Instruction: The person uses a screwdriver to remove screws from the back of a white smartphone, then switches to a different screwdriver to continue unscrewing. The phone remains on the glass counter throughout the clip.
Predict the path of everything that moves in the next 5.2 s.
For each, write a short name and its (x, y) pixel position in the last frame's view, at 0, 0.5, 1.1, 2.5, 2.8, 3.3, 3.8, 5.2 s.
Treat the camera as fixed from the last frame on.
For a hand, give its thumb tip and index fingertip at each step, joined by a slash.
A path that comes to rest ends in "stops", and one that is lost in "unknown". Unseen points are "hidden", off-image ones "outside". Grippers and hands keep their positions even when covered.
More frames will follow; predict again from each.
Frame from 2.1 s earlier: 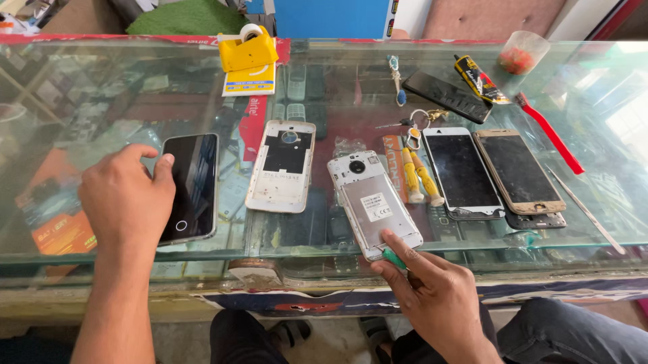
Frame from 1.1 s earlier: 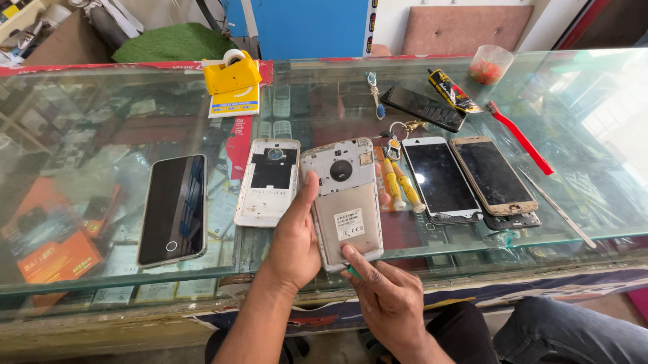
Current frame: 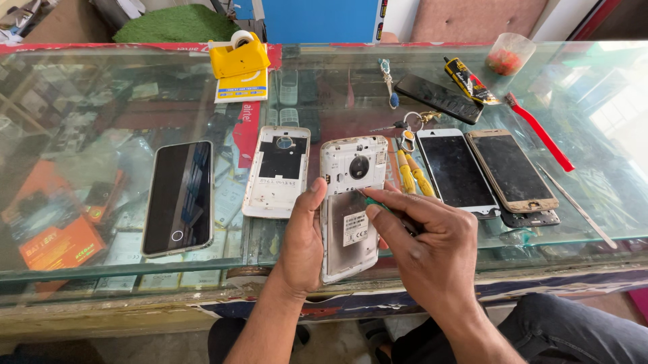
green screwdriver: (379, 206) (382, 206) (371, 173) (367, 177) (364, 172) (411, 178) (404, 188) (406, 182)
left hand: (316, 181)/(373, 185) (319, 176)/(377, 187) (312, 165)/(381, 181) (305, 167)/(369, 178) (304, 162)/(371, 181) (302, 162)/(369, 162) (300, 165)/(371, 165) (305, 165)/(378, 182)
right hand: (374, 209)/(372, 188) (374, 206)/(373, 188) (361, 171)/(389, 187) (355, 207)/(400, 183) (350, 183)/(395, 186) (392, 183)/(403, 170) (397, 196)/(393, 173) (387, 194)/(396, 169)

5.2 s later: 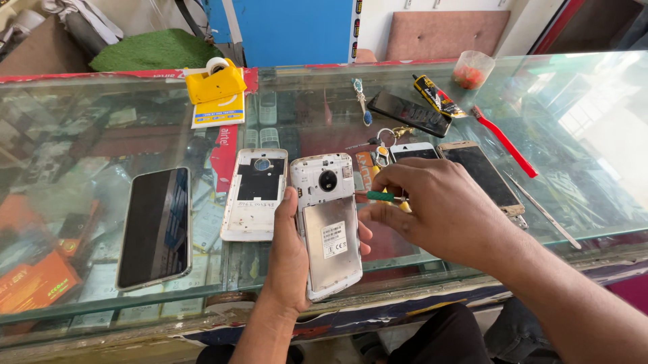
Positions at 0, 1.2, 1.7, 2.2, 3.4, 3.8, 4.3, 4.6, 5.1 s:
white smartphone with exposed back: (327, 225) (320, 224) (321, 223) (322, 224) (330, 230) (326, 225) (317, 222) stops
green screwdriver: (384, 196) (396, 241) (378, 205) (382, 205) hidden (370, 201) (421, 202) (364, 180) (370, 183)
left hand: (284, 186)/(359, 198) (271, 185)/(347, 181) (276, 185)/(352, 190) (277, 185)/(357, 192) (290, 194)/(360, 208) (282, 185)/(359, 193) (270, 186)/(346, 188) (263, 187)/(334, 182) (265, 187)/(332, 179)
right hand: (366, 209)/(374, 184) (409, 226)/(389, 238) (379, 200)/(379, 198) (374, 197)/(378, 196) (372, 219)/(385, 216) (373, 222)/(375, 181) (427, 215)/(431, 199) (365, 192)/(375, 193) (371, 190)/(388, 183)

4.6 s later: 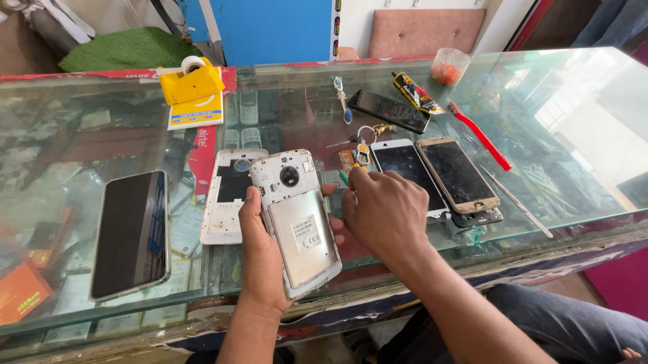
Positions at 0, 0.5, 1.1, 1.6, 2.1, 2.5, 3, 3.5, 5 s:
yellow screwdriver: (356, 178) (358, 176) (371, 174) (355, 236) (352, 238) (351, 238) (351, 237) (344, 216) (368, 201)
left hand: (245, 189)/(317, 182) (247, 188)/(316, 178) (244, 189)/(319, 180) (239, 191)/(337, 194) (243, 192)/(334, 192) (243, 193)/(337, 194) (244, 194)/(335, 193) (244, 193)/(320, 181) (248, 189)/(325, 185)
right hand: (349, 190)/(359, 191) (355, 188)/(371, 181) (369, 174)/(388, 181) (363, 243)/(352, 214) (363, 244)/(351, 213) (364, 242)/(352, 214) (369, 243)/(354, 217) (355, 220)/(372, 233) (386, 205)/(367, 186)

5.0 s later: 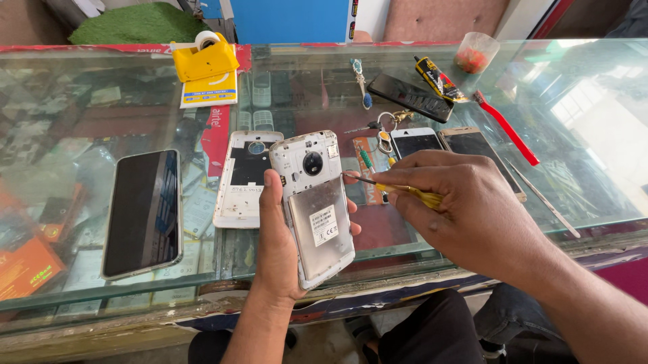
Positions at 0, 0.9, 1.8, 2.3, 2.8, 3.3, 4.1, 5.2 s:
white smartphone with exposed back: (314, 208) (314, 206) (317, 207) (314, 214) (319, 224) (324, 234) (327, 233) (330, 230)
yellow screwdriver: (408, 190) (370, 174) (422, 173) (336, 222) (342, 250) (379, 251) (396, 228) (396, 170)
left hand: (262, 173)/(340, 172) (266, 167)/(344, 167) (262, 168)/(333, 162) (268, 178)/(340, 180) (274, 180)/(342, 182) (274, 189)/(338, 160) (280, 188)/(344, 159) (287, 178)/(341, 150)
right hand: (403, 195)/(384, 174) (379, 168)/(359, 160) (396, 180)/(404, 153) (326, 233)/(341, 164) (316, 250)/(326, 173) (378, 267)/(370, 226) (370, 230)/(364, 203) (368, 175)/(424, 197)

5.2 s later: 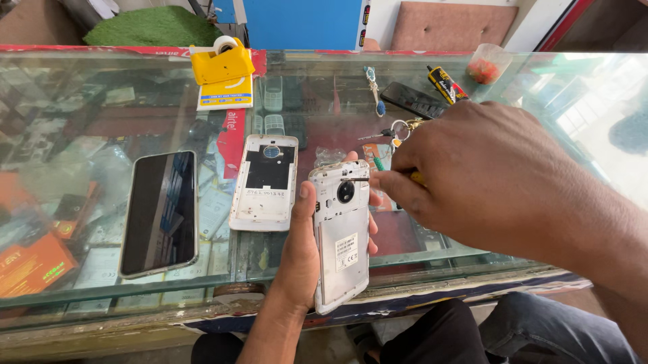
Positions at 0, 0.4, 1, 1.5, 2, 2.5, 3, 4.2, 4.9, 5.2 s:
white smartphone with exposed back: (341, 236) (342, 236) (342, 236) (341, 234) (338, 237) (335, 237) (331, 237) stops
green screwdriver: (380, 165) (380, 165) (380, 165) (380, 165) (380, 165) (380, 165) (380, 165) (404, 165) (404, 170) (402, 181)
yellow screwdriver: (410, 178) (363, 185) (354, 183) (387, 186) (419, 236) (383, 211) (384, 189) (373, 166) stops
left hand: (301, 182)/(353, 155) (304, 181)/(357, 158) (302, 187)/(351, 162) (297, 180)/(349, 155) (285, 180)/(363, 180) (279, 179)/(363, 185) (276, 178)/(362, 189) (275, 181)/(355, 184) stops
right hand: (381, 182)/(437, 205) (397, 205)/(409, 195) (392, 193)/(387, 196) (378, 196)/(395, 175) (421, 254)/(425, 232) (383, 225)/(382, 209) (386, 218)/(386, 205) (425, 185)/(422, 184) (413, 162)/(388, 161) (411, 181)/(396, 188)

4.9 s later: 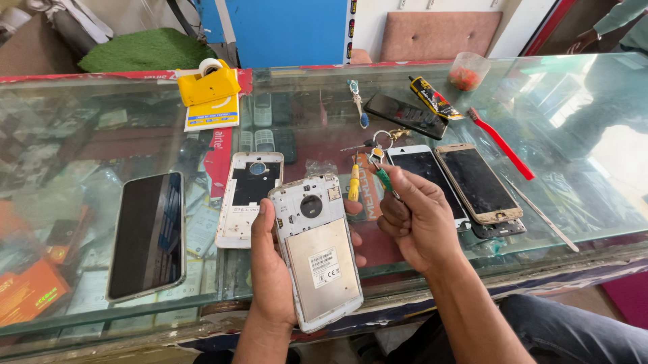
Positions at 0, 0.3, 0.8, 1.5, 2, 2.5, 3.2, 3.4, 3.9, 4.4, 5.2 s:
white smartphone with exposed back: (317, 252) (318, 252) (316, 251) (320, 247) (318, 228) (330, 260) (335, 243) (339, 237) (347, 232) stops
green screwdriver: (386, 182) (385, 193) (381, 190) (370, 201) (373, 189) (357, 196) (365, 188) (360, 179) (353, 164) stops
left hand: (258, 199)/(338, 194) (260, 200)/(339, 195) (259, 198)/(335, 193) (263, 195)/(336, 192) (295, 183)/(336, 180) (324, 221)/(291, 183) (334, 231)/(313, 208) (340, 229)/(316, 208) (348, 225)/(320, 206) stops
right hand: (400, 171)/(376, 171) (400, 190)/(385, 197) (392, 188)/(376, 175) (375, 200)/(366, 204) (371, 199)/(370, 184) (357, 200)/(353, 194) (367, 197)/(370, 171) (367, 183)/(363, 170) (362, 157)/(363, 156) (357, 158)/(358, 155) (354, 155)/(359, 151)

